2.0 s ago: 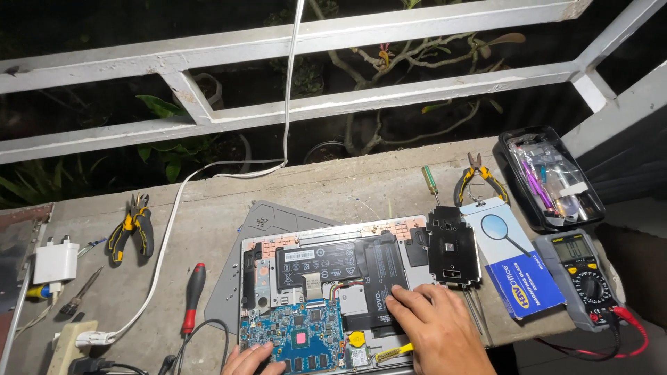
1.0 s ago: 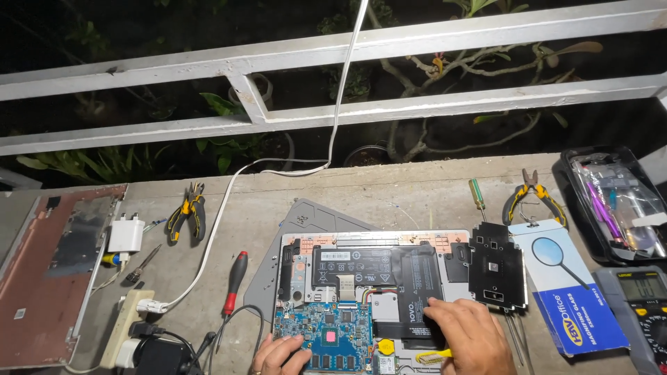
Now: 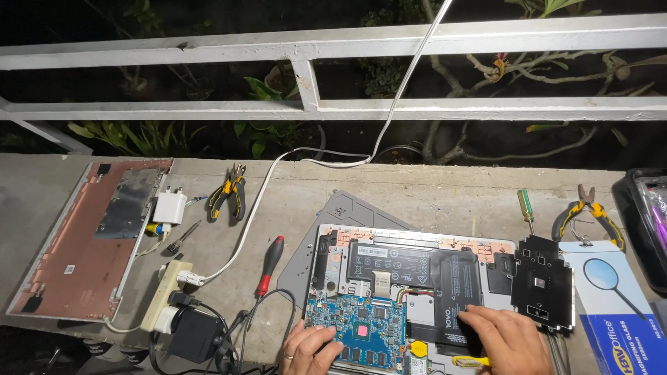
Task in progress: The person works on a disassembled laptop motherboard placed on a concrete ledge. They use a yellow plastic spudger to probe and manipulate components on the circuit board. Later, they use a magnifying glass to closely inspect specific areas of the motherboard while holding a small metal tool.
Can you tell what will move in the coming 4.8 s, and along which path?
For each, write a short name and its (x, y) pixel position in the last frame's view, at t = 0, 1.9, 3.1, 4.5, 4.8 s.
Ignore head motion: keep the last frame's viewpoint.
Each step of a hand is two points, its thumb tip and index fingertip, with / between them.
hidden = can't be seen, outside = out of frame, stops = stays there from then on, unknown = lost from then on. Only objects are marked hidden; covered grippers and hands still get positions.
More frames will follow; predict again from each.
yellow plastic brush-like spudger: (471, 361) (636, 348) (605, 324) stops
right hand: (459, 359)/(464, 313) (635, 368)/(633, 348) outside/(603, 374) outside outside

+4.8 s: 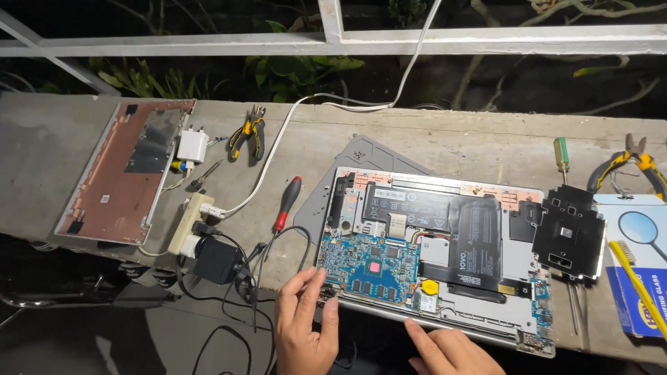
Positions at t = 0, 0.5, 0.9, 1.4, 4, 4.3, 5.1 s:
yellow plastic brush-like spudger: (639, 289) (639, 289) (639, 289) hidden outside outside outside
left hand: (333, 299)/(323, 272) (321, 296)/(317, 297) (314, 298)/(311, 297) (309, 296)/(307, 299) unknown
right hand: (420, 350)/(411, 319) (406, 341)/(397, 309) (395, 330)/(385, 306) (394, 336)/(378, 301) outside/(660, 337) outside (652, 310)/outside

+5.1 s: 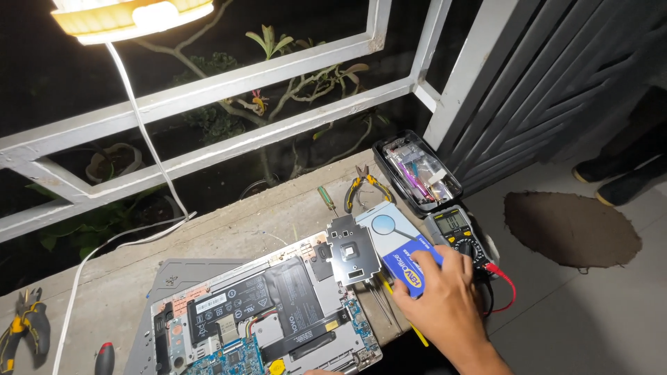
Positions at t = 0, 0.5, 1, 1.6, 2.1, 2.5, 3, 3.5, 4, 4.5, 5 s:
blue and white magnifying glass box: (401, 248) (405, 286) (401, 292) (404, 323) (417, 357) (401, 347) (395, 338) (398, 338) (389, 330) (274, 242) (410, 244)
black magnifying glass: hidden hidden hidden hidden hidden hidden hidden hidden hidden (456, 281) (495, 278)
right hand: (401, 285)/(417, 258) (427, 349)/(431, 304) (466, 318)/(447, 298) (462, 303)/(444, 286) (442, 363)/(464, 343) (446, 339)/(454, 311) (432, 334)/(443, 306) (427, 333)/(426, 296) (446, 301)/(411, 298) (478, 290)/(466, 272) (533, 289)/(512, 264)

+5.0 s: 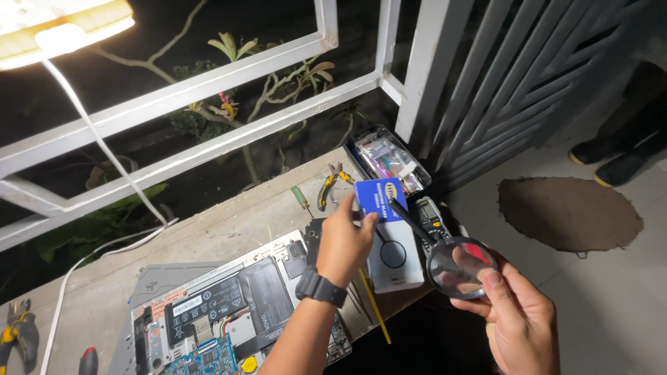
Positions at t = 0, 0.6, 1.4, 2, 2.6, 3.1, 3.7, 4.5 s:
black magnifying glass: (454, 262) (344, 350) outside outside outside outside outside outside
left hand: (375, 213)/(359, 193) outside/(251, 358) outside outside outside outside outside outside
right hand: (488, 271)/(473, 248) (362, 333)/(344, 308) outside outside outside outside outside/(184, 361) outside/(190, 352)

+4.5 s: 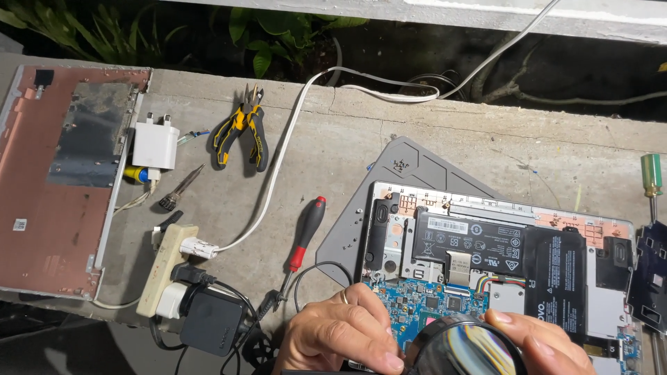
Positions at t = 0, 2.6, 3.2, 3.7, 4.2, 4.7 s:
black magnifying glass: (459, 353) (433, 347) outside outside (367, 366) outside
metal tweezers: (659, 366) (659, 366) (578, 293) (489, 280) (496, 272) (498, 278)
left hand: outside/(392, 365) (364, 365)/(377, 341) outside outside (303, 370)/(322, 369) (312, 374)/outside
right hand: (509, 372)/(536, 333) outside (666, 321)/(646, 314) (518, 313)/(531, 237) (508, 309)/(497, 264) (502, 324)/(505, 278)

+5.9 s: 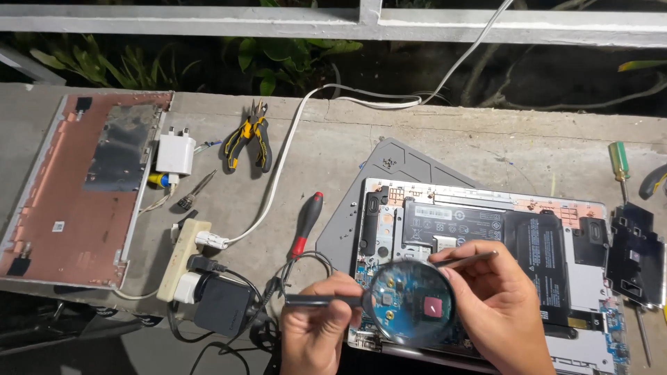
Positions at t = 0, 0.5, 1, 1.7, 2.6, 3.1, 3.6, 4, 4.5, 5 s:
black magnifying glass: (399, 302) (411, 297) (418, 294) (419, 291) (450, 314) (430, 280) (416, 284) stops
metal tweezers: (465, 260) (450, 258) (445, 256) (433, 258) (429, 258) stops
left hand: (342, 305)/(359, 296) (355, 304)/(369, 290) (361, 302)/(376, 290) (358, 300)/(373, 291) (338, 317)/(343, 331) (345, 301)/(380, 305) (363, 297)/(373, 286) (363, 296)/(373, 286) (358, 293)/(377, 286) (357, 294)/(378, 290)
right hand: (443, 271)/(451, 260) (439, 271)/(455, 249) (434, 270)/(451, 250) (419, 267)/(436, 259) stops

